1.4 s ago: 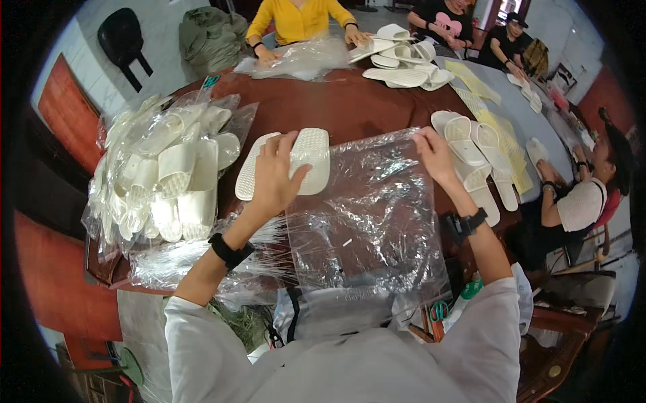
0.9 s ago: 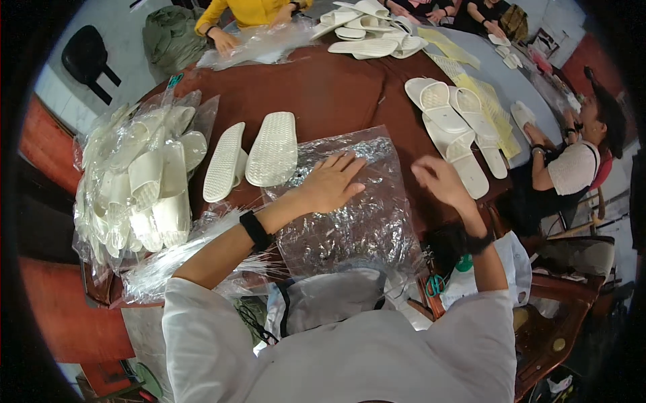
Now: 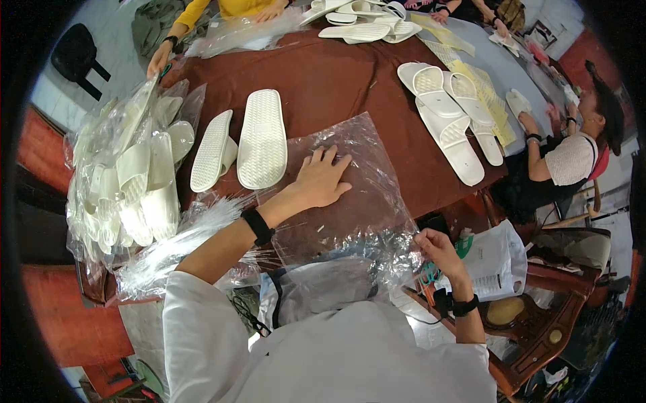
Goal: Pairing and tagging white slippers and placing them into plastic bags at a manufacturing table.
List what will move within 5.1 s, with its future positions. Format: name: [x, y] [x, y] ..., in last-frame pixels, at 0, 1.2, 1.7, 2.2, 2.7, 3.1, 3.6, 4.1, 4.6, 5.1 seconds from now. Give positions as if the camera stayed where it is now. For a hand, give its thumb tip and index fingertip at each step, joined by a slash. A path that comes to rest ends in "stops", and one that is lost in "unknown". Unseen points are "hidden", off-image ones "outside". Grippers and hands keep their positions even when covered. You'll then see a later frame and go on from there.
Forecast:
clear plastic bag: [345, 199] [383, 168] [362, 146] stops
white slipper: [212, 151] [212, 151] [212, 151] [212, 151] [214, 152] [188, 166] [283, 202] [290, 203] [292, 197] [292, 197]
white slipper: [262, 139] [262, 139] [262, 139] [262, 139] [259, 136] [257, 136] [362, 173] [340, 186] [329, 179] [329, 179]
thin plastic tag fastener: hidden hidden hidden hidden hidden hidden hidden hidden [290, 214] [309, 220]
left hand: [349, 184]/[351, 154] [226, 272]/[220, 233] [195, 260]/[179, 236] [214, 210]/[191, 179] [209, 185]/[204, 161] [176, 185]/[169, 169] [244, 166]/[254, 173] [265, 204]/[258, 186] [283, 229]/[278, 215] [299, 222]/[301, 220]
right hand: [417, 239]/[415, 247] [454, 189]/[455, 199] [390, 226]/[403, 191] [348, 231]/[351, 190] [286, 171]/[267, 143] [292, 131]/[285, 117] [355, 115]/[355, 121] [346, 152]/[349, 146] [307, 213]/[307, 208] [318, 228]/[318, 221]

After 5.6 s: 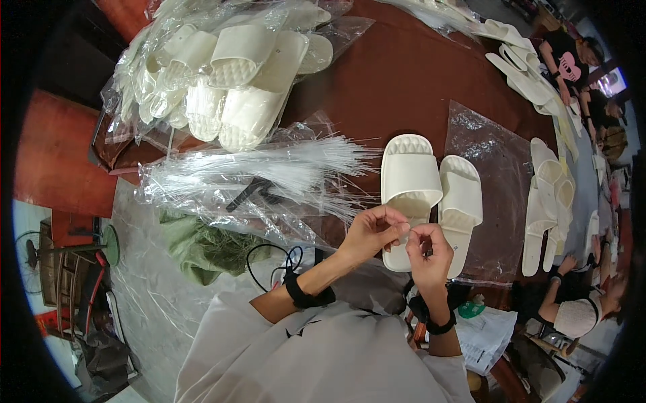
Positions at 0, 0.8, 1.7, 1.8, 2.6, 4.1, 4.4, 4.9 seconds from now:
thin plastic tag fastener: hidden hidden hidden hidden [329, 200] [370, 223] [411, 235] [404, 257]
left hand: [406, 225]/[405, 224] [401, 221]/[403, 221] [275, 192]/[240, 165] [241, 179]/[199, 163] [205, 160]/[177, 155] [225, 161]/[216, 142] stops
right hand: [410, 239]/[415, 232] [402, 230]/[409, 227] [428, 230]/[433, 221] [427, 234]/[432, 223] [336, 205]/[337, 198] [403, 229]/[405, 232] [441, 241]/[441, 245] [429, 264]/[433, 263]

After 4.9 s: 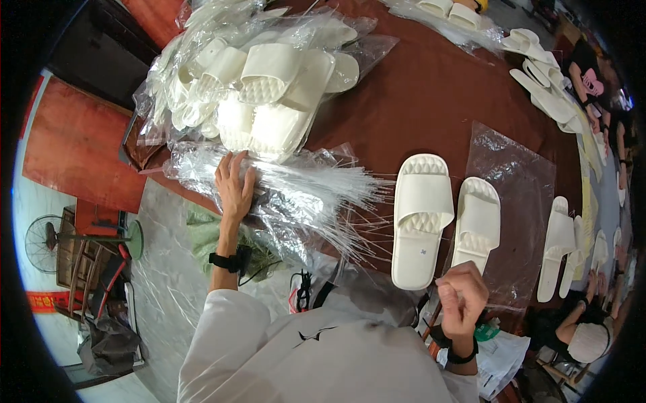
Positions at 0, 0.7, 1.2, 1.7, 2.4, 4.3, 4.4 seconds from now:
thin plastic tag fastener: [414, 274] hidden hidden [410, 300] [403, 300] [463, 210] [462, 209]
left hand: [249, 170]/[243, 153] [312, 214]/[323, 181] [314, 216]/[321, 181] [334, 283]/[349, 253] [345, 223]/[360, 241] [466, 182]/[459, 178] [466, 182]/[458, 178]
right hand: [438, 283]/[442, 282] [411, 324]/[414, 323] [534, 335]/[521, 323] [472, 312]/[470, 314] [450, 314]/[451, 314] [469, 224]/[460, 228] [469, 224]/[461, 228]

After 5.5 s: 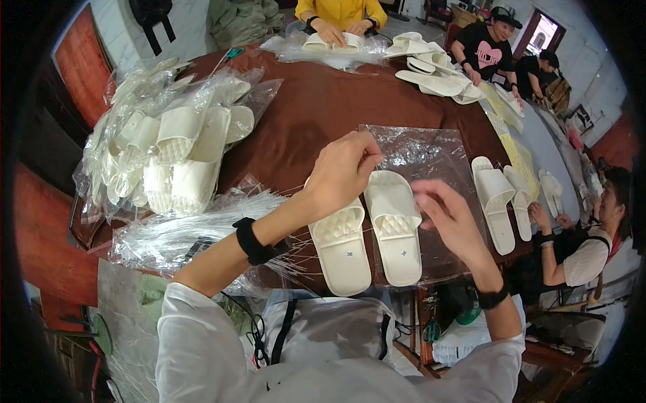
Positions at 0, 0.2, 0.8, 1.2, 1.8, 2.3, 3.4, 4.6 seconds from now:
thin plastic tag fastener: [380, 171] [380, 165] [348, 167] [345, 177] [350, 178] [351, 216] [346, 227] [348, 245]
left hand: [375, 159]/[369, 155] [373, 159]/[367, 155] [327, 162]/[325, 161] [337, 177]/[335, 176] [349, 181]/[340, 187] [355, 187]/[338, 194] [351, 192]/[338, 192] [348, 254]/[348, 255]
right hand: [420, 197]/[412, 190] [395, 177]/[387, 165] [373, 162]/[368, 162] [356, 176]/[352, 177] [352, 175]/[348, 169] [355, 238]/[347, 230] [347, 229]/[344, 234] [351, 246]/[347, 246]

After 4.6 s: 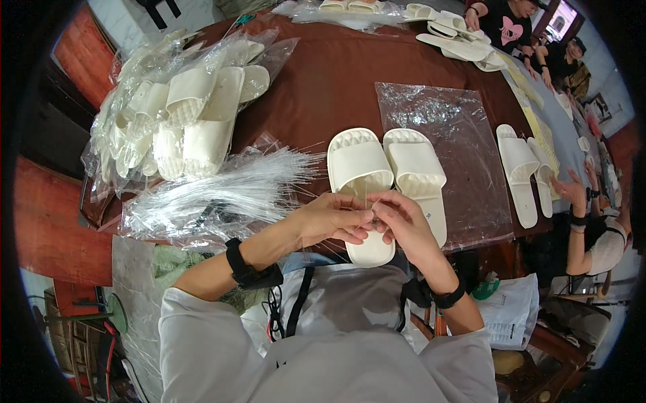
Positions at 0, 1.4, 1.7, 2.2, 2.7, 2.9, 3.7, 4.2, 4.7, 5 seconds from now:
thin plastic tag fastener: [371, 205] [380, 214] [381, 214] [387, 216] [384, 216] [385, 217] [383, 214] stops
left hand: [372, 214]/[371, 216] [373, 210]/[380, 218] [372, 209]/[379, 219] [372, 208]/[380, 219] [374, 209]/[381, 219] [375, 210]/[380, 220] [373, 214]/[381, 217] [380, 200]/[381, 205] [380, 206]/[383, 207] [377, 201]/[381, 204]
right hand: [374, 205]/[370, 206] [384, 225]/[381, 224] [385, 225]/[381, 225] [391, 222]/[387, 224] [387, 225]/[382, 224] [388, 226]/[383, 224] [381, 220]/[382, 218] [387, 221]/[389, 221] [389, 220]/[388, 218] [388, 215]/[385, 213]

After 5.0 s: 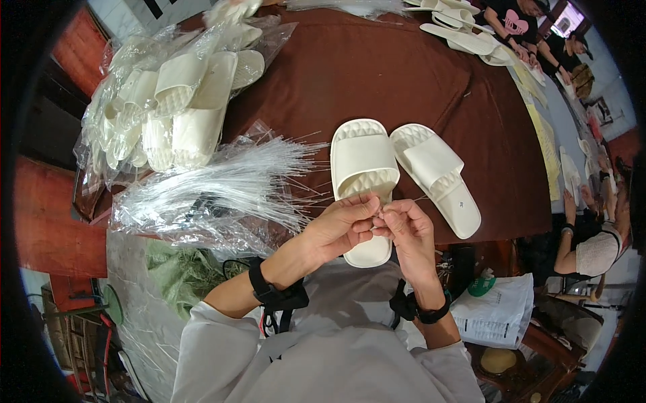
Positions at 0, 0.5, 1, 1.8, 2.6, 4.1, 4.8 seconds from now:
white slipper: [364, 183] [364, 183] [364, 183] [396, 180] hidden hidden hidden
white slipper: [437, 178] [437, 178] [437, 178] [451, 171] hidden hidden hidden
thin plastic tag fastener: [384, 207] [386, 209] [396, 211] hidden hidden hidden hidden
pile of bagged white slippers: [167, 101] [167, 101] [167, 101] [167, 101] [167, 101] [184, 106] [259, 84]
left hand: [375, 197]/[380, 200] [375, 206]/[380, 204] [389, 209]/[394, 208] [370, 186]/[369, 161] [394, 200]/[388, 170] [106, 167]/[103, 184] [204, 95]/[213, 95]
right hand: [388, 213]/[384, 210] [386, 215]/[386, 212] [403, 214]/[402, 212] [418, 174]/[427, 175] [437, 157]/[442, 127] [281, 219]/[264, 190] [280, 228]/[263, 198]

